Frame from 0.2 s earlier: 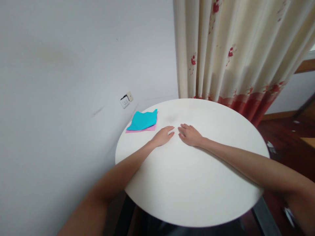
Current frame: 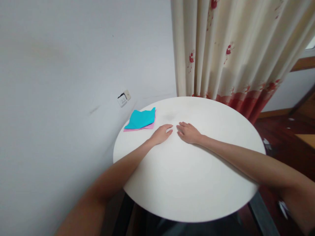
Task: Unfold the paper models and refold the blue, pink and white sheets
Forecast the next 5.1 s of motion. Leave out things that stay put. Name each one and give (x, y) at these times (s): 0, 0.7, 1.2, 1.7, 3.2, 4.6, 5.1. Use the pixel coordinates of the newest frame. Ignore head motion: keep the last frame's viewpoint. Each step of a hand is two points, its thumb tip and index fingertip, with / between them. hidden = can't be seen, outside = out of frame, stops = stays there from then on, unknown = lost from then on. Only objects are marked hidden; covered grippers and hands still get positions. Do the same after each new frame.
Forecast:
blue paper sheet: (141, 119) (141, 119) (141, 119) (141, 119) (179, 121) (186, 133) (187, 132)
left hand: (172, 130)/(174, 126) (170, 129)/(172, 125) (157, 122)/(157, 116) (150, 124)/(149, 120) (162, 115)/(168, 116) (178, 132)/(183, 135) (177, 134)/(182, 131)
right hand: (179, 132)/(177, 128) (178, 132)/(177, 130) (179, 132)/(178, 130) (179, 133)/(177, 130) (198, 107)/(195, 106) (179, 133)/(175, 128) (175, 135)/(180, 125)

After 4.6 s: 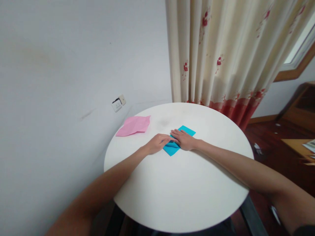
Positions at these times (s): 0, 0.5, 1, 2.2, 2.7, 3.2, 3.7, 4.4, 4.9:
left hand: (172, 138)/(176, 141) (170, 140)/(176, 137) (164, 141)/(171, 138) unknown
right hand: (173, 139)/(169, 134) (169, 141)/(174, 131) (169, 141)/(170, 133) (172, 139)/(172, 131) (173, 138)/(172, 131) (171, 140)/(171, 132) (171, 140)/(170, 132) (175, 136)/(176, 130) (174, 139)/(172, 131)

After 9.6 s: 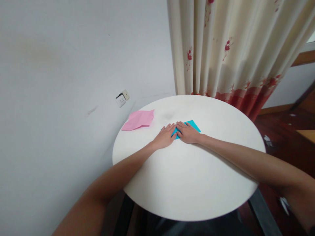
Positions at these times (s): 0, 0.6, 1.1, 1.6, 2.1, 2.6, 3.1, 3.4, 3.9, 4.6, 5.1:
right hand: (177, 132)/(176, 125) (178, 132)/(177, 124) (180, 129)/(180, 123) (178, 133)/(175, 125) (178, 133)/(175, 125) (178, 132)/(178, 124) (183, 127)/(185, 121) (180, 131)/(179, 124) (177, 133)/(175, 125) (181, 129)/(182, 122) (178, 131)/(176, 124)

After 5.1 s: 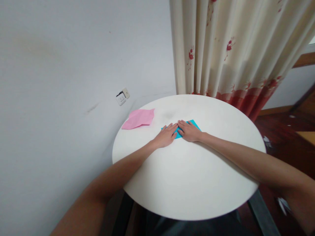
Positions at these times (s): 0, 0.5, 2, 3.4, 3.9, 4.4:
right hand: (178, 130)/(177, 123) (178, 131)/(176, 124) (184, 126)/(185, 118) (178, 131)/(176, 123) stops

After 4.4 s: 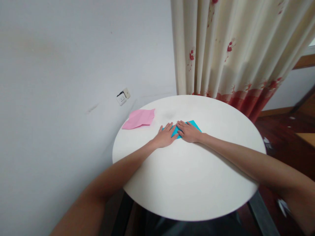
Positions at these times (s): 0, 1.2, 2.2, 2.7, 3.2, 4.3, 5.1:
left hand: (178, 134)/(176, 126) (179, 135)/(178, 125) (178, 135)/(178, 126) (179, 135)/(178, 125) (177, 135)/(169, 126) (178, 143)/(180, 129) (175, 130)/(178, 129)
right hand: (178, 131)/(176, 124) (177, 131)/(176, 124) (183, 128)/(184, 121) (178, 132)/(176, 124) (180, 130)/(183, 122) (178, 136)/(175, 127) (182, 139)/(177, 130)

